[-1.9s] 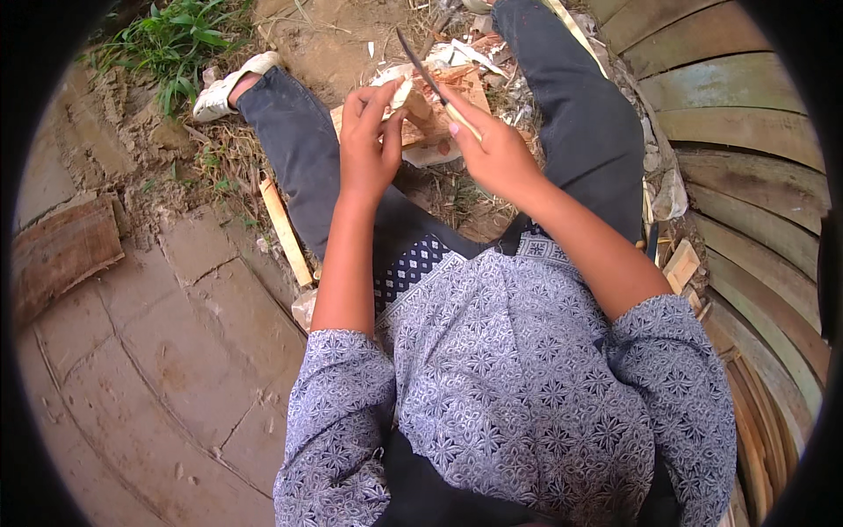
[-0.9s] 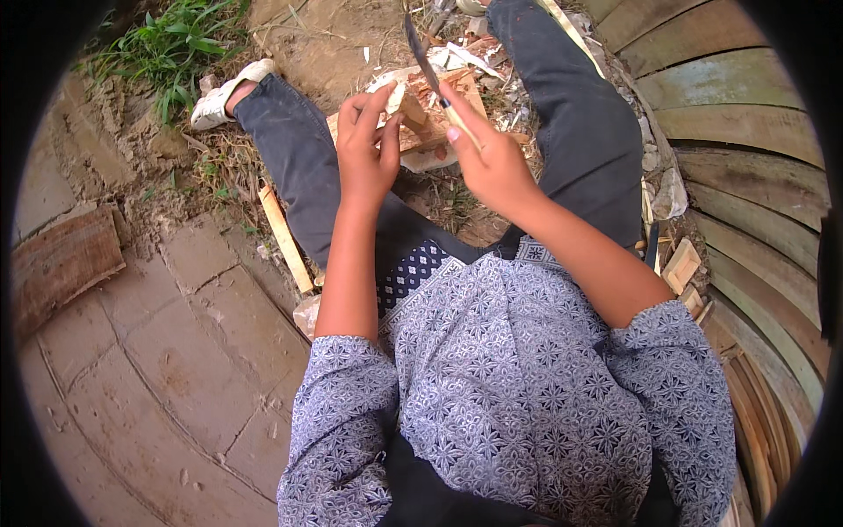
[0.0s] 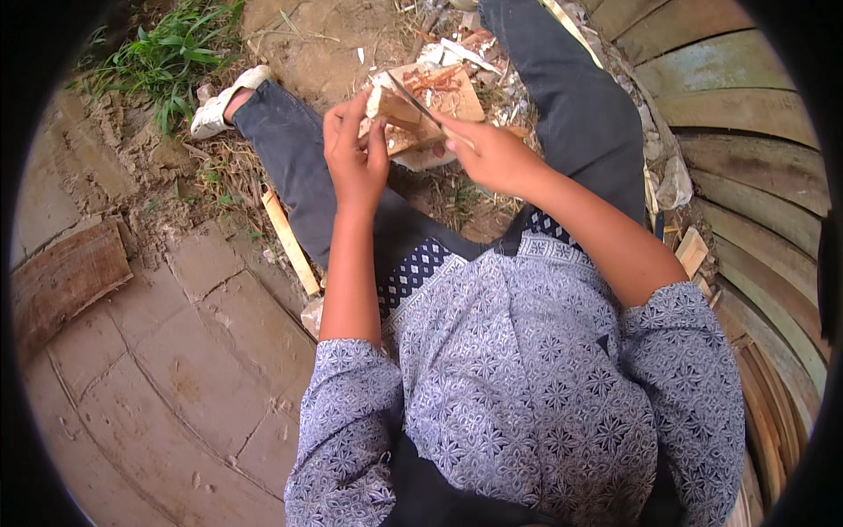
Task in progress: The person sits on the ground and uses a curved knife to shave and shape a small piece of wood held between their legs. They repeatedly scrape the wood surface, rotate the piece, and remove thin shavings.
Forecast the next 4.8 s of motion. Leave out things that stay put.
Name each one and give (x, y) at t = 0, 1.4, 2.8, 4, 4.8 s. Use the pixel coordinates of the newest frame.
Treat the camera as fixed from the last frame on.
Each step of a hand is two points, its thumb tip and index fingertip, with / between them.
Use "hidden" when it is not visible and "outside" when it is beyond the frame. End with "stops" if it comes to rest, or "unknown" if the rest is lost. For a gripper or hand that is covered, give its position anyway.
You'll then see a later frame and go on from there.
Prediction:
small pale piece of wood: (394, 109) (394, 107) (395, 105) (401, 104) (373, 105)
left hand: (378, 120)/(370, 89) (383, 120)/(374, 88) (388, 115)/(375, 85) (377, 107)/(376, 78) (341, 108)/(330, 83)
right hand: (453, 143)/(435, 107) (467, 152)/(445, 121) (452, 130)/(437, 118) (450, 136)/(432, 125) (455, 126)/(437, 104)

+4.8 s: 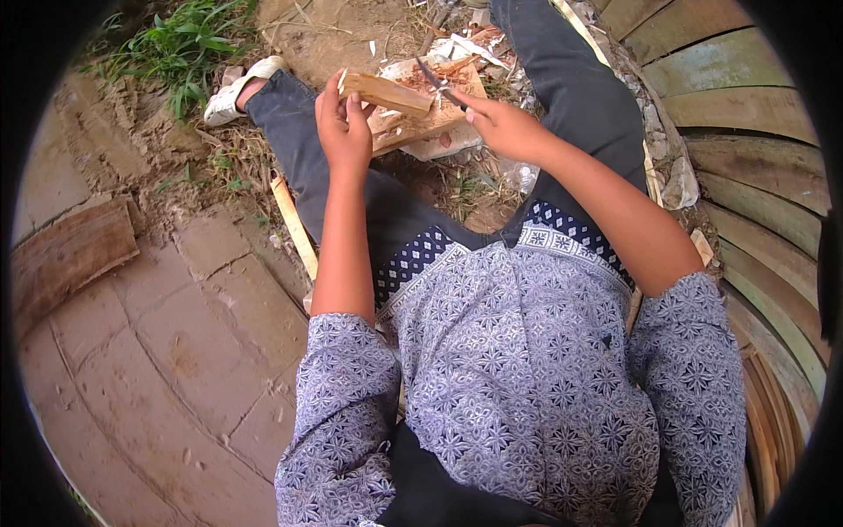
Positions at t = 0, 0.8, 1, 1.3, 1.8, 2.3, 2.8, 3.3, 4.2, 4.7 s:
curved knife with wooden handle: (450, 97) (472, 93) (475, 100) (478, 108) (503, 86) (478, 96) (451, 91) (449, 106) (456, 65) (449, 102)
small pale piece of wood: (386, 94) (395, 133) (402, 137) (411, 140) (414, 142) (454, 141) (408, 104) (418, 91) (423, 88) (421, 84)
left hand: (354, 95)/(345, 70) (343, 113)/(356, 94) (353, 115)/(365, 99) (367, 115)/(381, 106) (367, 115)/(366, 112) (426, 124)/(413, 107) (384, 110)/(382, 101) (402, 85)/(399, 75) (414, 81)/(407, 73) (409, 75)/(402, 71)
right hand: (467, 118)/(450, 96) (452, 144)/(464, 140) (451, 159)/(468, 148) (462, 163)/(475, 147) (484, 140)/(490, 135) (449, 132)/(451, 135) (467, 111)/(463, 97) (474, 144)/(462, 104) (466, 118)/(457, 73) (461, 127)/(450, 88)

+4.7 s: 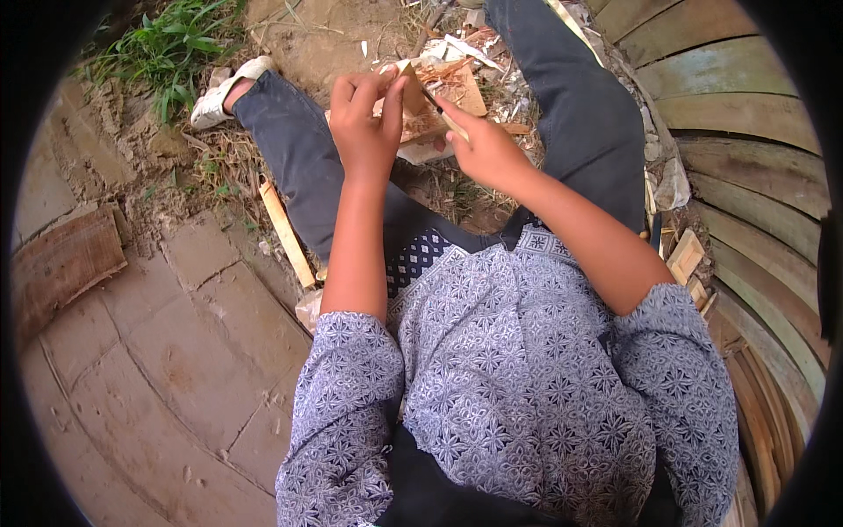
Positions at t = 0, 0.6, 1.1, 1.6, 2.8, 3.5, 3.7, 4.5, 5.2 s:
curved knife with wooden handle: (437, 107) (435, 94) (439, 116) (444, 125) (439, 127) (453, 131) (452, 129) (447, 113) (441, 122)
small pale piece of wood: (410, 90) (408, 90) (410, 93) (414, 96) (394, 133) (403, 137) (400, 138) (395, 135) (386, 133)
left hand: (397, 80)/(390, 77) (395, 82)/(390, 73) (404, 85)/(396, 77) (407, 91)/(400, 84) (377, 152)/(378, 147) (402, 163)/(387, 147) (404, 171)/(392, 154) (405, 166)/(395, 149) (394, 159)/(379, 143)
right hand: (449, 132)/(437, 93) (448, 129)/(437, 82) (455, 145)/(439, 108) (453, 151)/(444, 116) (461, 146)/(445, 120) (469, 144)/(459, 127) (476, 140)/(465, 128) (460, 117)/(458, 112) (459, 130)/(457, 120)

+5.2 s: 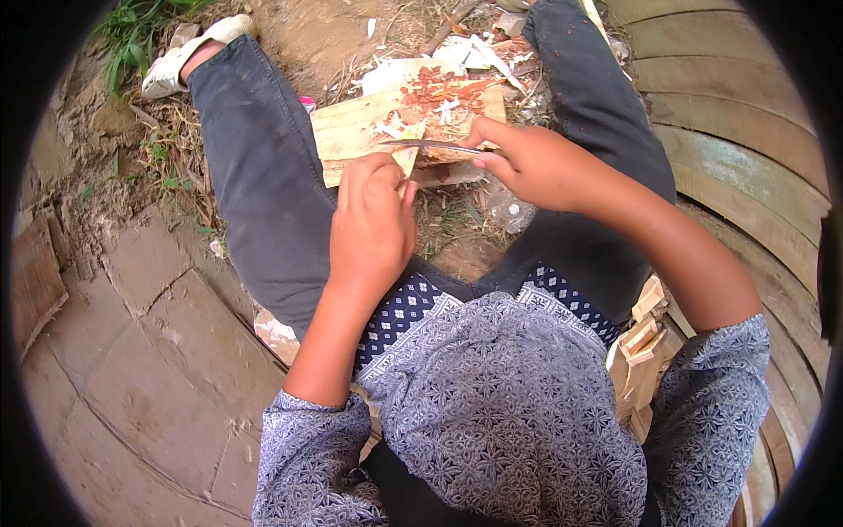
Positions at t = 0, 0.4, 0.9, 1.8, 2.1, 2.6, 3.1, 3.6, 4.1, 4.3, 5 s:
curved knife with wooden handle: (457, 148) (428, 126) (442, 135) (452, 146) (469, 133) (441, 116) (473, 174) (438, 136) (441, 140) (441, 142) (450, 145)
small pale piece of wood: (403, 155) (419, 142) (415, 143) (414, 148) (454, 129) (449, 132) (438, 160) (435, 155) (409, 151) (414, 147) (402, 152)
left hand: (404, 185)/(397, 170) (424, 158)/(412, 151) (413, 146)/(404, 161) (414, 146)/(392, 155) (455, 109)/(433, 118) (450, 121)/(428, 118) (458, 202)/(436, 190) (459, 185)/(437, 178) (397, 161)/(390, 161) (406, 148)/(399, 148) (375, 148)/(377, 143)
right hand: (479, 163)/(474, 148) (436, 134)/(432, 125) (456, 147)/(453, 134) (472, 177)/(461, 145) (478, 155)/(468, 123) (464, 158)/(457, 137) (489, 195)/(474, 164) (466, 169)/(449, 140) (470, 173)/(456, 149) (461, 166)/(446, 139) (473, 169)/(468, 152)

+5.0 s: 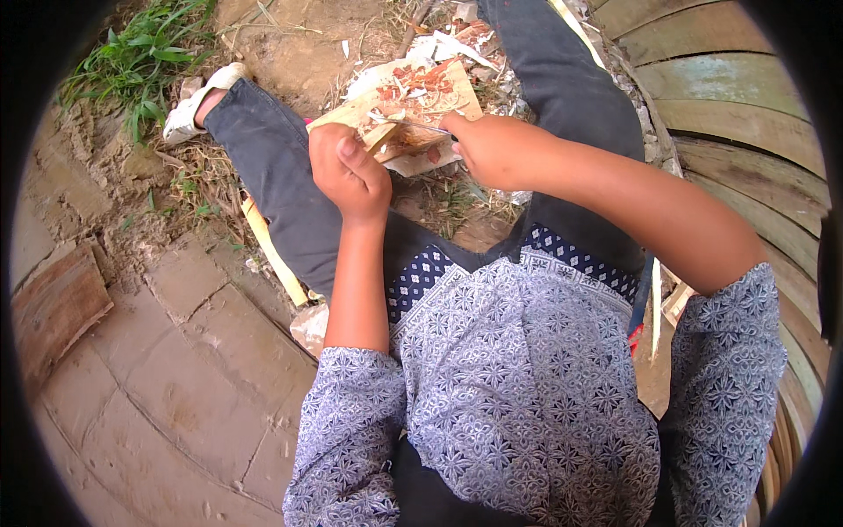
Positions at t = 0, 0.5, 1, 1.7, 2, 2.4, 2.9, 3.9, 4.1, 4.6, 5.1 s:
curved knife with wooden handle: (435, 129) (435, 135) (441, 115) (441, 107) (439, 110) (454, 100) (463, 96) (460, 94) (478, 82) (427, 170) (508, 92)
small pale piece of wood: (375, 137) (391, 125) (357, 153) (413, 179) (400, 193) (373, 189) (406, 167) (427, 171) (404, 139) (365, 208) (381, 188)
left hand: (346, 136)/(357, 137) (370, 100)/(377, 106) (361, 165)/(334, 159) (418, 213)/(418, 200) (396, 224)/(397, 211) (355, 222)/(346, 205) (404, 199)/(370, 168) (394, 163)/(417, 169) (350, 162)/(351, 147) (312, 194)/(318, 174) (334, 179)/(336, 162)
right hand: (460, 146)/(455, 133) (448, 149)/(458, 146) (441, 136)/(447, 144) (432, 138)/(436, 138) (428, 140)/(430, 142) (435, 128)/(432, 130) (439, 133)/(431, 116) (441, 118)/(430, 109) (451, 112)/(443, 100) (443, 184)/(422, 144) (512, 101)/(503, 87)

